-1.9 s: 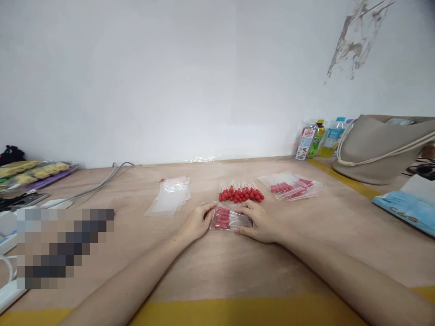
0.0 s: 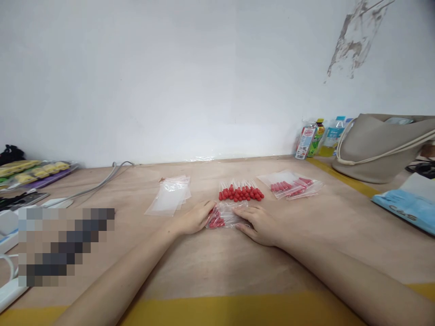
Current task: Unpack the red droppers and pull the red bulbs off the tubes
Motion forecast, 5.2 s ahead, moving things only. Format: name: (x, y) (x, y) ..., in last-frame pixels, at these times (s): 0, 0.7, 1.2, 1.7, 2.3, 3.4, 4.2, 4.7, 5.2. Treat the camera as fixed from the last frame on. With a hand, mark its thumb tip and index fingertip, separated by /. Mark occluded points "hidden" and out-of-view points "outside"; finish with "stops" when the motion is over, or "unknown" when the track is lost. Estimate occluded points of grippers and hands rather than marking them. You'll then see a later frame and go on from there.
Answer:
bunch of red-bulb droppers: (219, 212) (210, 213) (198, 205) (200, 186) (214, 189) stops
bunch of red-bulb droppers: hidden (223, 221) (223, 221) (223, 221) (223, 221) (222, 223) (213, 218) (215, 217) (209, 219)
left hand: (214, 214)/(215, 216) (207, 223)/(210, 219) (194, 205)/(196, 203) (202, 186)/(202, 186) (215, 185)/(214, 191) (215, 230)/(223, 221) (213, 219)/(217, 220) (205, 218)/(212, 217) (204, 223)/(209, 219)

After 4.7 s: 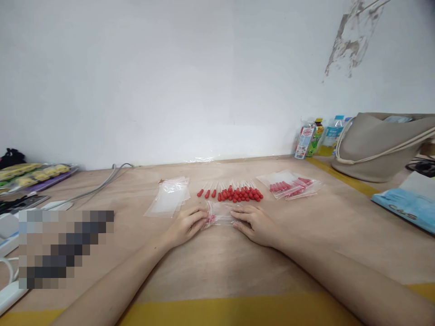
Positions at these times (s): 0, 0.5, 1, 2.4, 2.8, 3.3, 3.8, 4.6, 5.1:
clear zip bag: (225, 215) (225, 215) (222, 216) (222, 214) (225, 217) (221, 221) (207, 219) (168, 198) (165, 199)
clear zip bag: hidden hidden hidden hidden hidden (282, 185) (280, 185) (271, 180) (232, 222)
bunch of red-bulb droppers: (213, 218) (208, 220) (189, 211) (204, 194) (204, 192) (204, 192) hidden hidden hidden
left hand: (204, 219)/(211, 218) (203, 225)/(208, 220) (183, 215)/(189, 212) (205, 192)/(204, 194) (215, 221)/(219, 205) (206, 229)/(211, 211) (195, 214)/(195, 209) (188, 203)/(187, 200) (221, 226)/(223, 219)

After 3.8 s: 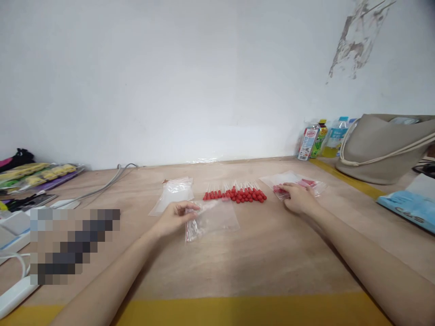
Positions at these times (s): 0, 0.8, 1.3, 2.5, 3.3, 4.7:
clear zip bag: (212, 219) (174, 198) stops
clear zip bag: (284, 186) (276, 180) (238, 222) (240, 219) (237, 220) (233, 218)
left hand: (200, 214)/(200, 209) (192, 203)/(191, 200) (225, 226)/(227, 219) (224, 215)/(220, 205) (219, 217)/(222, 205) (223, 222)/(220, 219)
right hand: (289, 198)/(279, 188) (286, 184)/(274, 176) (230, 240)/(225, 244) (225, 210)/(226, 218) (222, 213)/(221, 217) (241, 224)/(233, 218)

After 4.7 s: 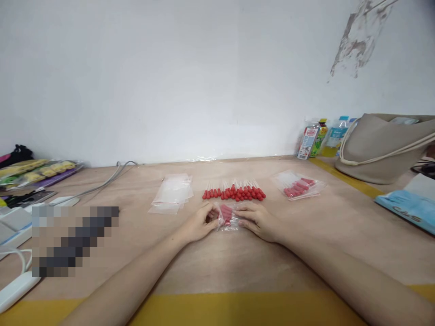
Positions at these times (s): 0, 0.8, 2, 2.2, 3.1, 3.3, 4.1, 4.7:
bunch of red-bulb droppers: hidden (222, 214) (208, 214) (208, 213) (216, 190) (218, 190) hidden hidden
left hand: (222, 220)/(219, 217) (221, 216)/(221, 211) (206, 210)/(205, 209) (210, 218)/(207, 209) (213, 186)/(219, 186) (218, 193)/(223, 195) (217, 215)/(221, 210) (220, 219)/(224, 210)

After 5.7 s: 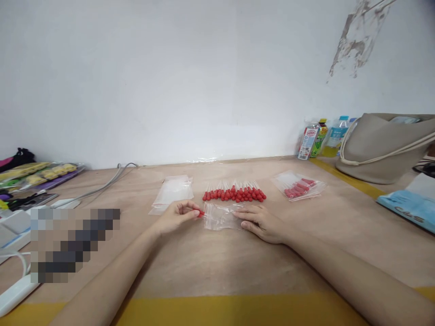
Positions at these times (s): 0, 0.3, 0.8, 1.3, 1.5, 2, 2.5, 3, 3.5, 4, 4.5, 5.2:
clear zip bag: (224, 216) (224, 216) (226, 216) (225, 217) (227, 219) (228, 222) (228, 225) (176, 188) (172, 192) stops
clear zip bag: (294, 187) (294, 187) (294, 187) (294, 187) (294, 187) (294, 187) (291, 185) (299, 222) (248, 248) (233, 221) stops
bunch of red-bulb droppers: (205, 215) (166, 180) (212, 191) (209, 193) (207, 193) hidden hidden hidden hidden hidden hidden hidden
left hand: (199, 213)/(199, 210) (164, 182)/(164, 177) (210, 194)/(217, 195) (208, 192)/(212, 187) (217, 219)/(225, 206) (212, 225)/(219, 213) (210, 221)/(203, 216) (169, 192)/(166, 192) (197, 204)/(196, 204) (218, 212)/(212, 221) (221, 217)/(213, 225) (219, 214)/(213, 223)
right hand: (243, 225)/(233, 215) (243, 229)/(233, 216) (243, 229)/(233, 216) (243, 229)/(233, 216) (243, 232)/(233, 218) (249, 215)/(243, 209) (287, 193)/(291, 195) (284, 212)/(287, 212) (245, 252)/(234, 233) (220, 221)/(221, 210) (224, 214)/(214, 213) (222, 210)/(219, 215)

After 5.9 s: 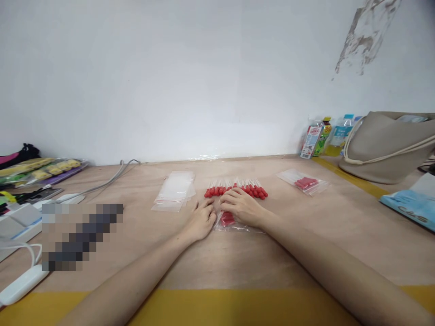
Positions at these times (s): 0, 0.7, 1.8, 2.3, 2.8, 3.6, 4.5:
bunch of red-bulb droppers: hidden hidden (225, 216) (200, 204) (199, 184) (204, 190) (202, 192)
left hand: (214, 211)/(216, 219) (218, 213)/(224, 214) (224, 222)/(227, 217) (194, 206)/(196, 203) (198, 188)/(199, 185) (206, 195)/(207, 193) (223, 216)/(222, 210)
right hand: (227, 208)/(222, 210) (239, 223)/(237, 215) (240, 219)/(238, 214) (243, 220)/(240, 213) (242, 220)/(240, 213) (242, 221)/(239, 214) (243, 225)/(236, 213)

